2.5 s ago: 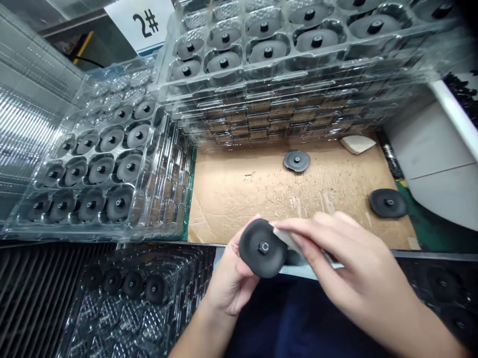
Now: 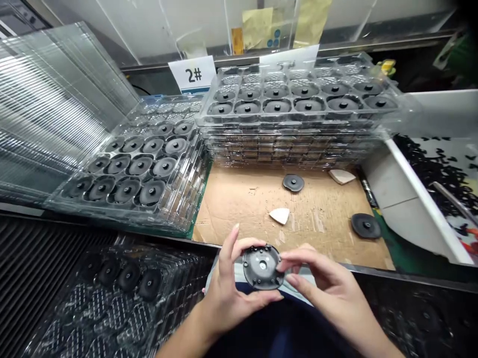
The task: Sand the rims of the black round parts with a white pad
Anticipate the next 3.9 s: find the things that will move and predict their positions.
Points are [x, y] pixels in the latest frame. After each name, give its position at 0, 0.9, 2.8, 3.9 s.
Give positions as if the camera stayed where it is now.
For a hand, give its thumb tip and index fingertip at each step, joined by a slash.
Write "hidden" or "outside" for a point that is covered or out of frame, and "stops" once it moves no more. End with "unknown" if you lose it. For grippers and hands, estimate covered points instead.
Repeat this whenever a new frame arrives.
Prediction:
black round part: [263, 266] [289, 53] hidden hidden
black round part: hidden outside [249, 222] [214, 217]
left hand: [271, 292]/[234, 228] [287, 40]/[278, 56] [252, 227]/[226, 207] [207, 225]/[216, 212]
right hand: [285, 275]/[279, 261] [280, 189]/[271, 191] [281, 185]/[272, 190] [275, 217]/[277, 213]

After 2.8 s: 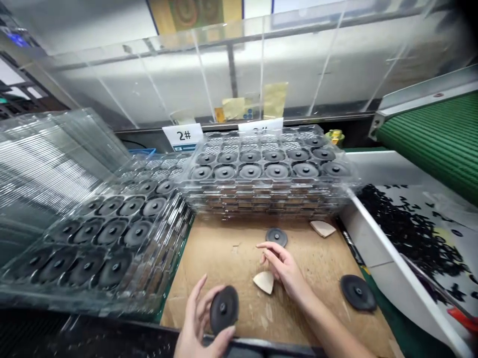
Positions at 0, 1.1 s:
black round part: [224, 309] [183, 307]
left hand: [227, 318]/[202, 282] [174, 319]/[191, 290]
right hand: [262, 251]/[254, 254] [259, 287]/[263, 279]

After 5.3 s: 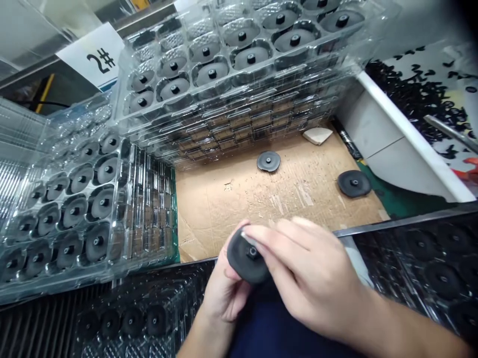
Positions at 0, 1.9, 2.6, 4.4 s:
black round part: [249, 255] [223, 262] [222, 254] [235, 294]
white triangular sanding pad: [249, 238] [222, 228] [236, 234] hidden
left hand: [252, 268]/[243, 226] [208, 275]/[228, 233] [214, 259]/[221, 227] [222, 270]/[235, 238]
right hand: [270, 258]/[246, 245] [227, 231]/[211, 232] [240, 241]/[214, 244] [212, 275]/[192, 284]

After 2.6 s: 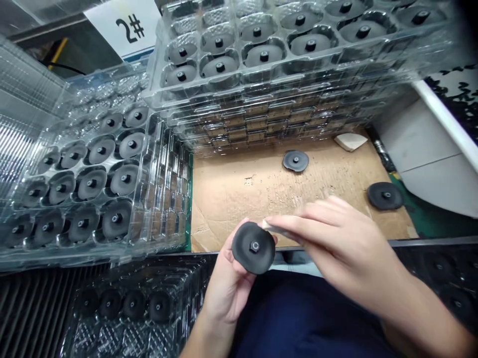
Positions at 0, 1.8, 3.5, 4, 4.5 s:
black round part: [254, 248] [275, 292] hidden [297, 265] [277, 250]
white triangular sanding pad: [275, 228] hidden [272, 283] [295, 213] [295, 213]
left hand: [252, 251]/[248, 218] [265, 265]/[268, 232] unknown
right hand: [287, 236]/[256, 236] [277, 270]/[244, 276] [311, 269]/[271, 274] [307, 211]/[296, 199] [303, 226]/[291, 223]

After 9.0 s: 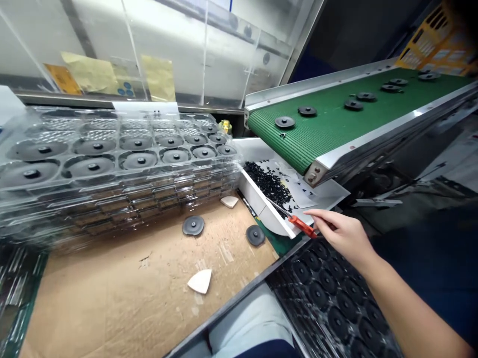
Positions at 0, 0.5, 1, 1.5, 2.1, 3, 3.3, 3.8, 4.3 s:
black round part: [285, 122] [288, 119] [253, 230] outside outside [199, 321] [196, 314] [184, 311] hidden
white triangular sanding pad: [200, 281] [200, 281] [200, 281] [200, 281] [106, 351] [220, 286] [227, 279] [218, 283] hidden
right hand: [317, 219]/[304, 216] [286, 118]/[291, 109] [263, 235]/[240, 194] [192, 357]/[181, 304] [130, 350]/[110, 337] [221, 276]/[213, 272] [228, 267]/[220, 266] [213, 287]/[203, 280] [166, 352]/outside

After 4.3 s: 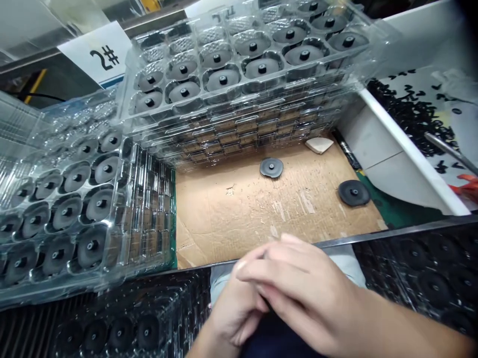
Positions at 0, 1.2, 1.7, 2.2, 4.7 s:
white triangular sanding pad: hidden [255, 291] [267, 239] [271, 202] [231, 239]
left hand: [290, 288]/[281, 248] [263, 272]/[258, 227] unknown
right hand: [263, 274]/[238, 272] [260, 278]/[236, 277] [287, 269]/[261, 266] [272, 212]/[257, 208] [270, 247]/[245, 245]

